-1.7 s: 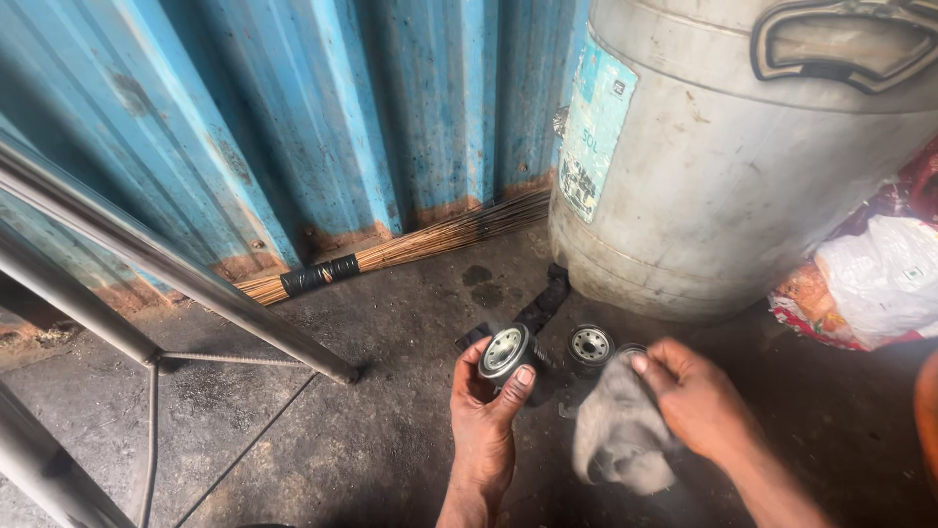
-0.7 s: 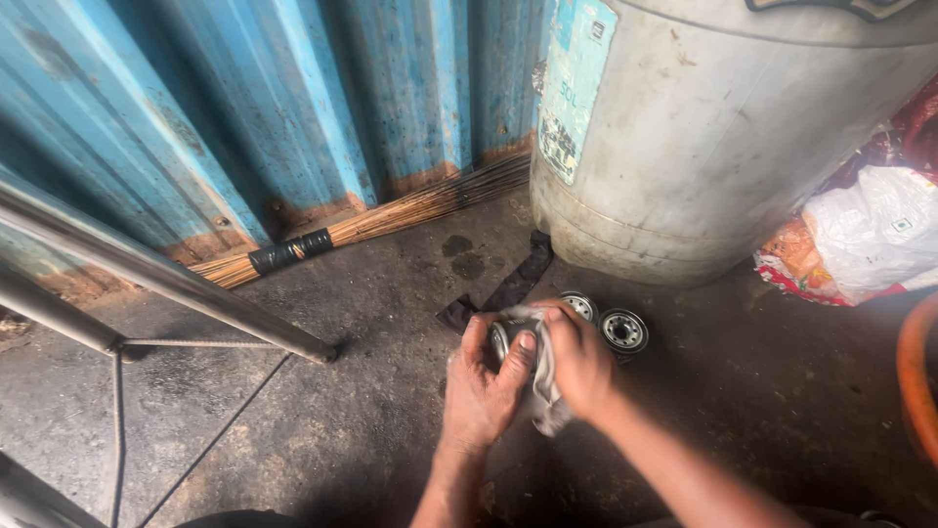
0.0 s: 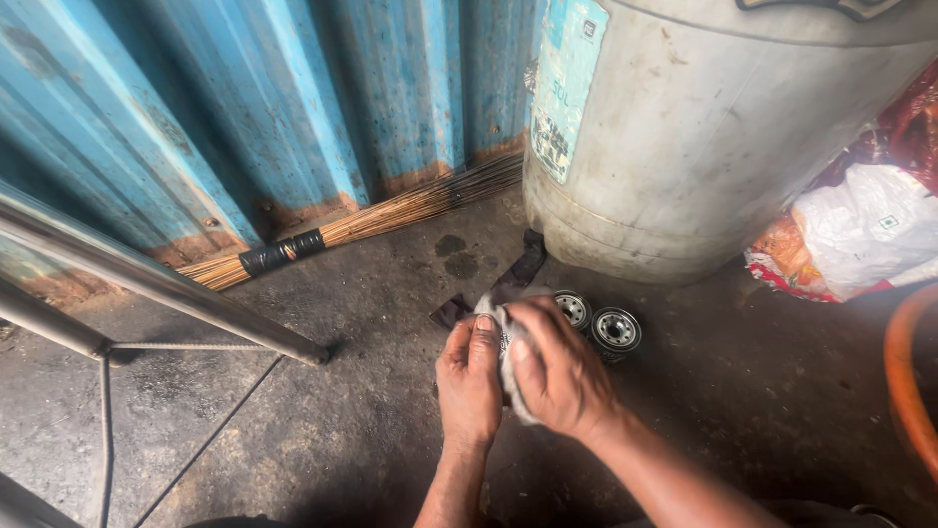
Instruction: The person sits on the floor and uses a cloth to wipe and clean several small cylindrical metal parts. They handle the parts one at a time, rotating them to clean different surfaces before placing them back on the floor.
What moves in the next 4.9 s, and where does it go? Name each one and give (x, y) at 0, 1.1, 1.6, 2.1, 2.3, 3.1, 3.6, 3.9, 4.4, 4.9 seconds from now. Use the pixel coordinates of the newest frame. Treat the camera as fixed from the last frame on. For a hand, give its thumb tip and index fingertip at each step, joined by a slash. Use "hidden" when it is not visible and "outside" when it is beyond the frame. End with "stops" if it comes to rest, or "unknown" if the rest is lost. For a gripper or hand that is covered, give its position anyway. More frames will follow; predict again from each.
grey cleaning cloth: (509, 356) (571, 310) (549, 431) (535, 398) (530, 386) (519, 369) (507, 358) (514, 387) (495, 362) (503, 360)
black oil filter: (500, 352) (520, 357) (526, 368) (529, 353) (539, 335) (536, 321) (532, 323) (615, 265) (660, 282) (655, 298)
left hand: (486, 319)/(502, 322) (494, 326)/(499, 328) (542, 350)/(522, 331) (562, 363)/(528, 319) (477, 312)/(481, 287) (474, 334)/(505, 309) (485, 329)/(490, 304) (473, 336)/(484, 335) (472, 351)/(442, 295) (484, 329)/(477, 324)
right hand: (520, 342)/(514, 316) (596, 292)/(556, 294) (524, 420)/(503, 382) (527, 402)/(529, 335) (523, 375)/(542, 303) (512, 361)/(524, 303) (506, 360)/(534, 305) (596, 283)/(617, 243) (629, 301)/(677, 257) (640, 338)/(639, 272)

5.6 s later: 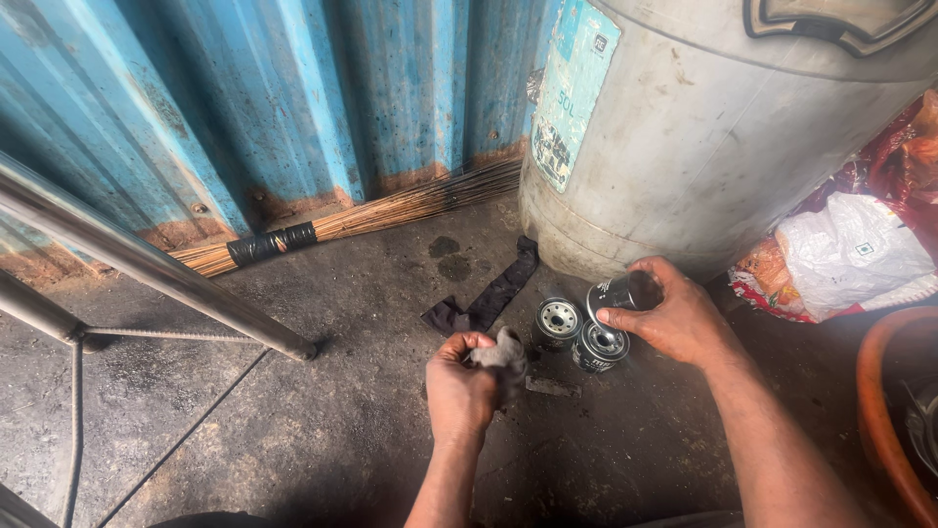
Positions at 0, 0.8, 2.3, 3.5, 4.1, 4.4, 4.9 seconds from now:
grey cleaning cloth: (503, 364) (499, 379) (489, 364) (497, 381) stops
black oil filter: (621, 299) (622, 295) (652, 292) (656, 292) stops
left hand: (505, 356)/(497, 352) (474, 337)/(469, 339) (449, 352)/(459, 324) (466, 336)/(491, 330) (474, 342)/(495, 331) (473, 352)/(496, 339) (468, 349)/(492, 339)
right hand: (599, 317)/(632, 272) (598, 311)/(639, 267) (631, 293)/(669, 260) stops

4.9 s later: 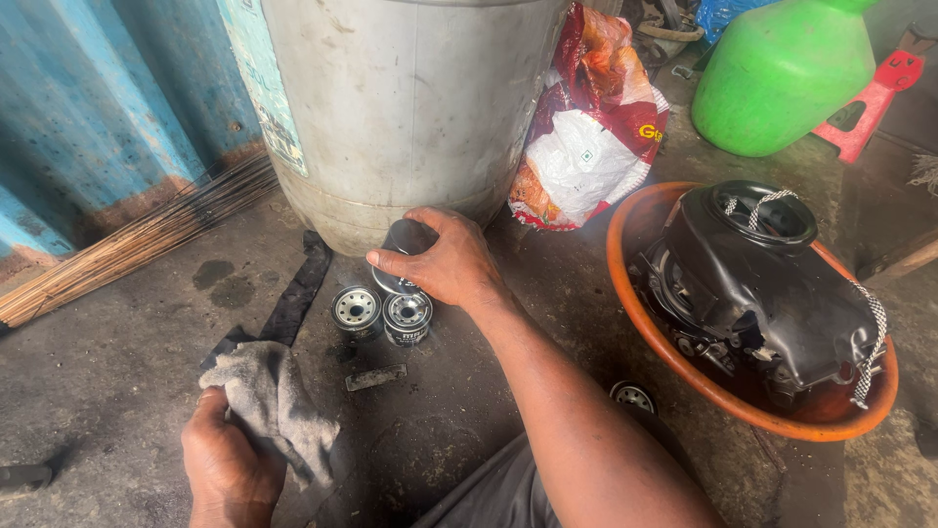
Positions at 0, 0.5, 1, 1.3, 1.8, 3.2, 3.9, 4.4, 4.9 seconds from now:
grey cleaning cloth: (276, 400) (275, 400) (275, 402) (294, 389) (285, 394) (267, 441) (211, 408) (270, 363) (270, 361)
black oil filter: (405, 255) (405, 256) (402, 254) (393, 274) (389, 282) (248, 363) (249, 409) (300, 372) (318, 372)
left hand: (220, 384)/(251, 361) (219, 384)/(251, 358) (226, 388)/(258, 361) (271, 381)/(266, 347) (216, 377)/(279, 350) (228, 377)/(279, 364) (157, 374)/(217, 362) (268, 358)/(269, 352) (282, 368)/(269, 330)
right hand: (371, 260)/(414, 219) (371, 263)/(415, 220) (367, 259)/(412, 215) (364, 277)/(407, 231) (361, 294)/(396, 241) (250, 366)/(276, 328) (238, 384)/(268, 370) (298, 321)/(290, 360) (303, 317)/(290, 366)

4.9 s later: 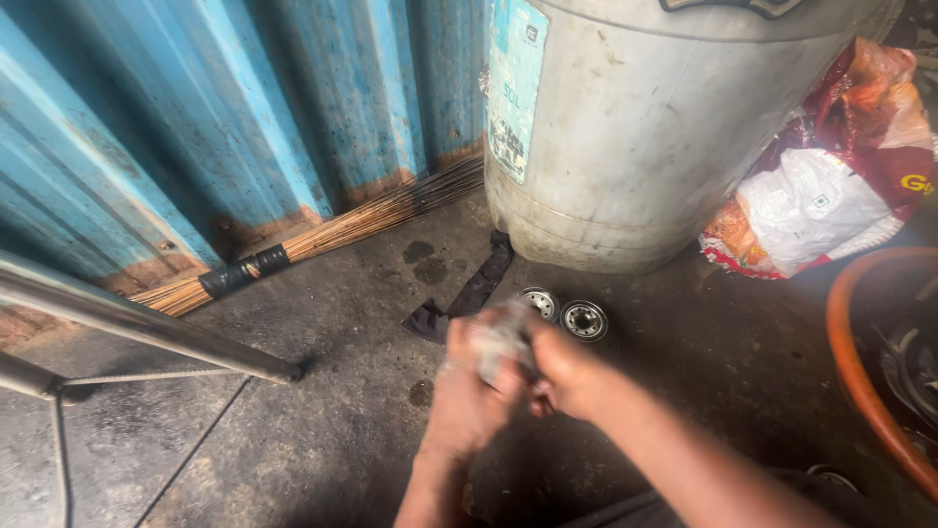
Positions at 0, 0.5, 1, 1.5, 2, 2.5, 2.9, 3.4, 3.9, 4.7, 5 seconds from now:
grey cleaning cloth: (500, 342) (473, 392) (476, 344) (490, 351) (507, 433) (498, 351) (504, 427) (501, 365) (525, 424) (499, 329) (497, 393)
black oil filter: (520, 359) (486, 348) (503, 298) (516, 332) (486, 366) (525, 362) (498, 351) (521, 344) (484, 330) (466, 320) (486, 366)
left hand: (513, 351)/(498, 314) (449, 323)/(487, 343) (471, 344)/(491, 339) (477, 352)/(479, 308) (479, 363)/(508, 368) (491, 338)/(490, 327) (499, 361)/(518, 363) (472, 329)/(485, 327) (512, 346)/(538, 360) (432, 327)/(446, 305) (458, 334)/(503, 342)
right hand: (516, 307)/(496, 348) (482, 353)/(491, 305) (492, 319)/(512, 274) (523, 284)/(493, 324) (515, 354)/(499, 327) (525, 310)/(518, 348) (526, 336)/(504, 313) (523, 305)/(510, 343) (505, 308)/(492, 298) (505, 334)/(491, 326) (495, 324)/(480, 314)

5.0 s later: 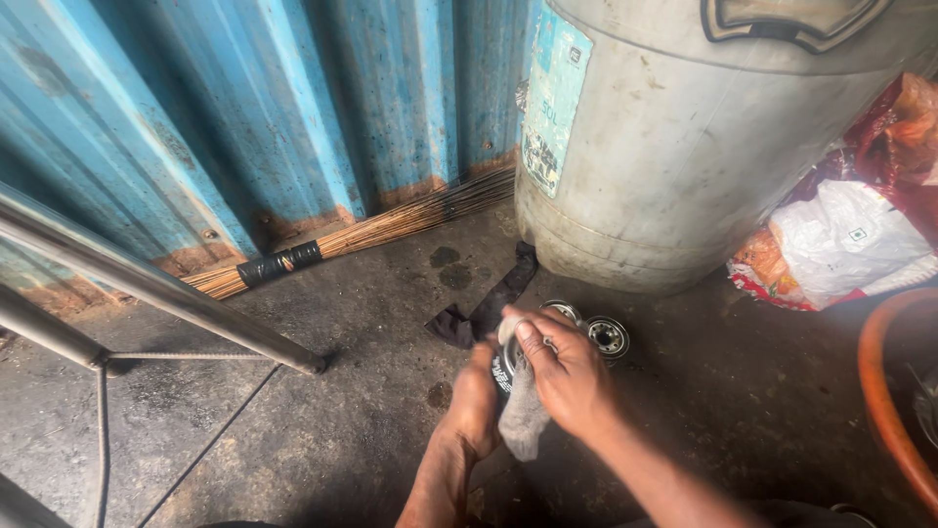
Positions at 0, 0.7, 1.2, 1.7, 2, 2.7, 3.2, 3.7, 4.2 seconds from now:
grey cleaning cloth: (520, 396) (609, 362) (551, 398) (499, 368) (561, 403) (497, 377) (523, 342) (548, 374) (534, 348)
black oil filter: (509, 370) (511, 361) (509, 374) (491, 371) (530, 378) hidden hidden (513, 351) (485, 344)
left hand: (484, 336)/(527, 348) (461, 341)/(509, 340) (476, 340)/(504, 336) (467, 332)/(493, 338) (507, 344)/(515, 336) (486, 332)/(499, 323) (472, 327)/(502, 349) (494, 322)/(501, 320) (490, 325)/(479, 320)
right hand: (523, 328)/(508, 318) (596, 281)/(615, 283) (542, 320)/(529, 347) (497, 388)/(484, 349) (543, 334)/(533, 347) (508, 386)/(498, 340) (520, 344)/(514, 331) (543, 326)/(528, 333) (541, 342)/(522, 331)

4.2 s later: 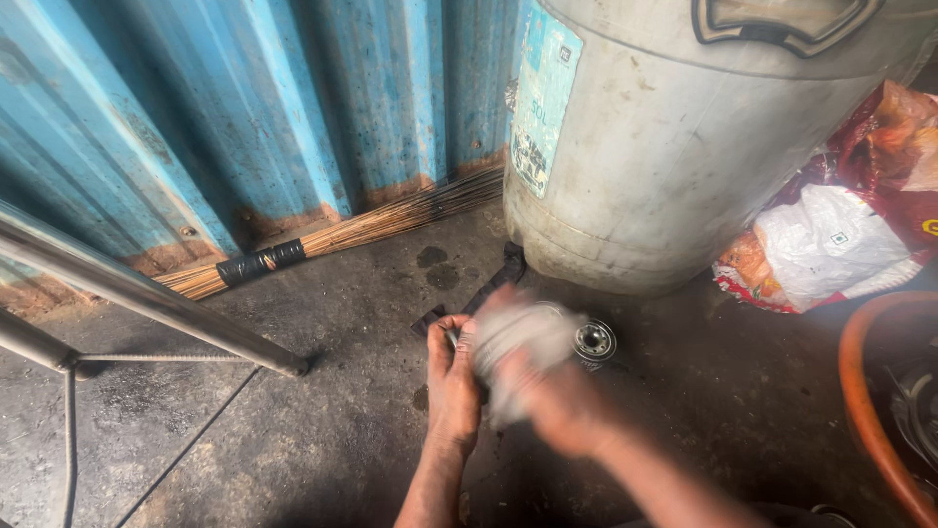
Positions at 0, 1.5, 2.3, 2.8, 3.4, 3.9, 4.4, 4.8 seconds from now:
grey cleaning cloth: (520, 352) (537, 330) (491, 397) (534, 505) stops
black oil filter: (469, 349) (537, 412) (710, 393) (754, 436) (754, 436) (754, 436) hidden hidden
grimy grey oil filter: (592, 343) (592, 343) (592, 343) (592, 343) (555, 349) (542, 342) (576, 294) (557, 286)
left hand: (477, 329)/(466, 323) (515, 378)/(482, 312) (499, 389)/(496, 364) (572, 413)/(556, 404) (513, 341)/(548, 348) (497, 343)/(538, 341) (559, 400)/(554, 403) (575, 413)/(567, 414)
right hand: (528, 345)/(509, 334) (536, 320)/(553, 307) (699, 395)/(707, 344) (584, 369)/(611, 297) (567, 386)/(536, 315) (538, 389)/(533, 306) (568, 322)/(577, 265) (549, 312)/(565, 265)

